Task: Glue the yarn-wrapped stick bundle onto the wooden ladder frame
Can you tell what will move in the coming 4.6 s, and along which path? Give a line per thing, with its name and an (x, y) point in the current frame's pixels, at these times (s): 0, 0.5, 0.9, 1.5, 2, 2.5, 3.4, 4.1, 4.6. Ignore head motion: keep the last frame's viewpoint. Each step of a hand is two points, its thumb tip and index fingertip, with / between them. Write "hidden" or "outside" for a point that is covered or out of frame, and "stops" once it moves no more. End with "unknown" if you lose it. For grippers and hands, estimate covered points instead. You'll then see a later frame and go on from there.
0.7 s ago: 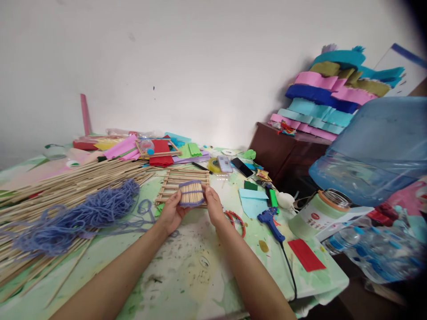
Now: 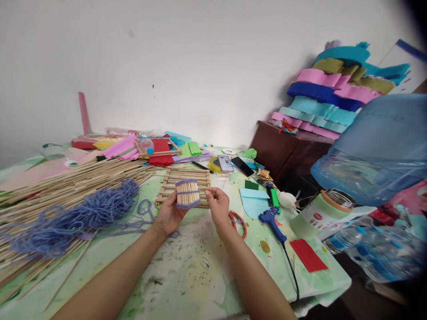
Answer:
yarn-wrapped stick bundle: (187, 194) (190, 198) (190, 194) (194, 198) (192, 196) (193, 197) (195, 199) (196, 198) (195, 204)
left hand: (178, 191)/(185, 186) (182, 193)/(189, 190) (181, 190)/(186, 187) (186, 193)/(189, 191) (184, 192)/(187, 190) (186, 193)/(189, 192) (189, 196)/(193, 194) (195, 205)/(197, 200) (196, 207)/(200, 203)
right hand: (207, 190)/(206, 190) (201, 197)/(199, 200) (210, 190)/(205, 188) (202, 195)/(199, 192) (217, 187)/(208, 189) (207, 195)/(204, 189) (208, 195)/(205, 197) (197, 202)/(189, 196) (200, 199)/(197, 200)

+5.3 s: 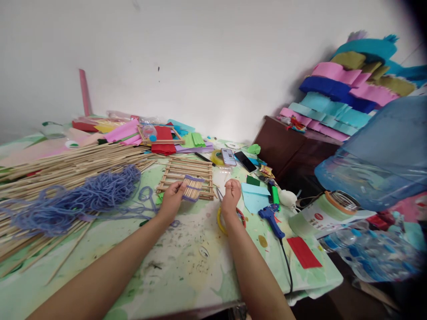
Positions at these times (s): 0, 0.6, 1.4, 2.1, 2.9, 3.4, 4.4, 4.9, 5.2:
yarn-wrapped stick bundle: (192, 188) (195, 189) (200, 198) (199, 194) (187, 182) (184, 179) (200, 196) stops
wooden ladder frame: (186, 175) (186, 175) (186, 175) (186, 175) (186, 175) (186, 176) (189, 177) (197, 177) (198, 177)
left hand: (187, 183)/(189, 185) (189, 184)/(190, 186) (197, 190)/(199, 193) (194, 187)/(195, 189) (177, 178)/(181, 177) (175, 174)/(179, 175) (191, 189)/(193, 190) (194, 193)/(195, 189) (204, 205)/(197, 188)
right hand: (230, 182)/(226, 188) (216, 183)/(218, 181) (208, 189)/(203, 191) (216, 186)/(212, 188) (213, 183)/(216, 182) (206, 178)/(208, 177) (214, 184)/(219, 181) (216, 186)/(221, 182) (219, 186)/(220, 181)

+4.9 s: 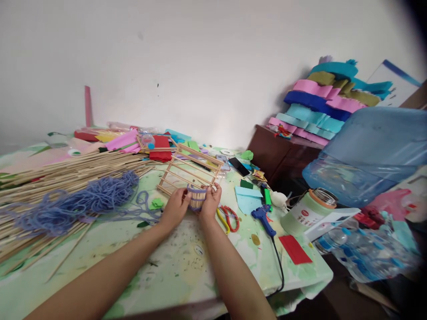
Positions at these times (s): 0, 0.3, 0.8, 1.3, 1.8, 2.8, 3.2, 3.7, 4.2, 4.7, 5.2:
left hand: (190, 193)/(190, 191) (199, 206)/(192, 190) (199, 206)/(193, 190) (197, 205)/(193, 188) (197, 205)/(193, 188) (197, 205)/(191, 187) (197, 206)/(186, 182) (197, 206)/(189, 184) (197, 206)/(184, 182) (197, 206)/(190, 189) (198, 206)/(192, 189)
right hand: (210, 187)/(215, 184) (213, 187)/(214, 183) (211, 184)/(211, 181) (210, 183)/(210, 181) (210, 183)/(210, 180) (199, 190)/(207, 182) (200, 189)/(207, 181) (217, 186)/(207, 183) (217, 187)/(207, 182) (216, 186)/(208, 182) (214, 184)/(206, 182)

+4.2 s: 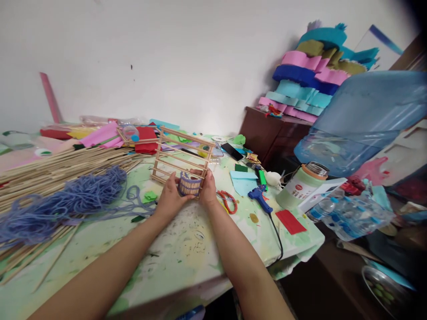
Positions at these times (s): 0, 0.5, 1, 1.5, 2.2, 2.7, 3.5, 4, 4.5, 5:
left hand: (193, 194)/(176, 171) (193, 194)/(184, 178) stops
right hand: (211, 172)/(201, 169) (210, 172)/(201, 169) (208, 169)/(199, 169) (211, 169)/(196, 171) (195, 176)/(200, 169) (198, 175)/(199, 171) (199, 174)/(199, 170) stops

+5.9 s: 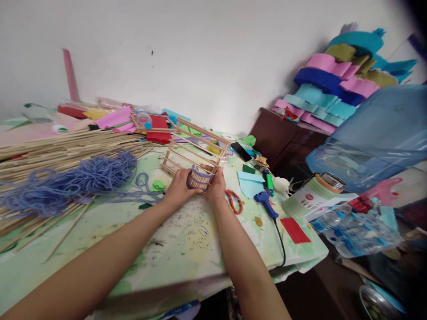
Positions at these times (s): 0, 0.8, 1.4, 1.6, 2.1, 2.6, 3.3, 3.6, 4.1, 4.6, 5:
wooden ladder frame: (196, 152) (197, 153) (197, 153) (198, 154) (196, 160) (194, 164) (187, 168) (186, 168) (191, 173) stops
left hand: (201, 189)/(195, 172) (201, 189)/(194, 172) (201, 189)/(195, 172) (202, 188)/(196, 171) (202, 188)/(197, 172) (202, 187)/(198, 175) (205, 190)/(194, 182) (203, 192)/(194, 185) (204, 193)/(193, 185) (188, 173)/(189, 176) (163, 161)/(166, 155)
right hand: (221, 167)/(209, 165) (219, 167)/(211, 165) (219, 167)/(211, 165) (219, 166)/(212, 165) (219, 168)/(211, 167) (215, 173)/(207, 171) (212, 172)/(207, 173) (216, 169)/(208, 172) (210, 178)/(211, 181) (207, 184)/(207, 174) (213, 181)/(215, 171)

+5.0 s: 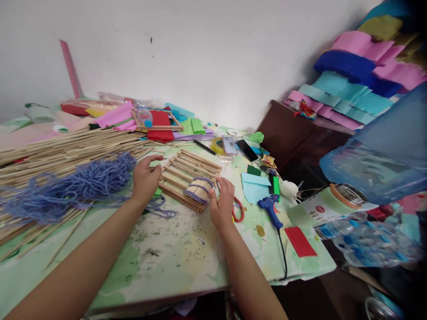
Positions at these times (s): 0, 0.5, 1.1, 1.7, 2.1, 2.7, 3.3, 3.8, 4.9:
yarn-wrapped stick bundle: (199, 189) (198, 190) (200, 191) (201, 194) (201, 194) (201, 194) (207, 197) (209, 192) (209, 190)
blue hot glue gun: (269, 207) (269, 207) (269, 207) (269, 207) (269, 205) (282, 203) (236, 213) (234, 218) (239, 224)
loose blue yarn strand: (155, 205) (156, 207) (155, 208) (154, 208) (157, 210) (162, 213) (141, 198) stops
left hand: (161, 166)/(164, 159) (163, 171)/(156, 165) (164, 175)/(160, 169) (167, 171)/(164, 164) unknown
right hand: (212, 189)/(215, 178) (194, 200)/(207, 178) (198, 201)/(208, 180) (231, 199)/(236, 191) (269, 214)/(273, 203) (281, 212)/(287, 203) (237, 223)/(236, 209) (236, 227)/(231, 217) (248, 227)/(230, 225)

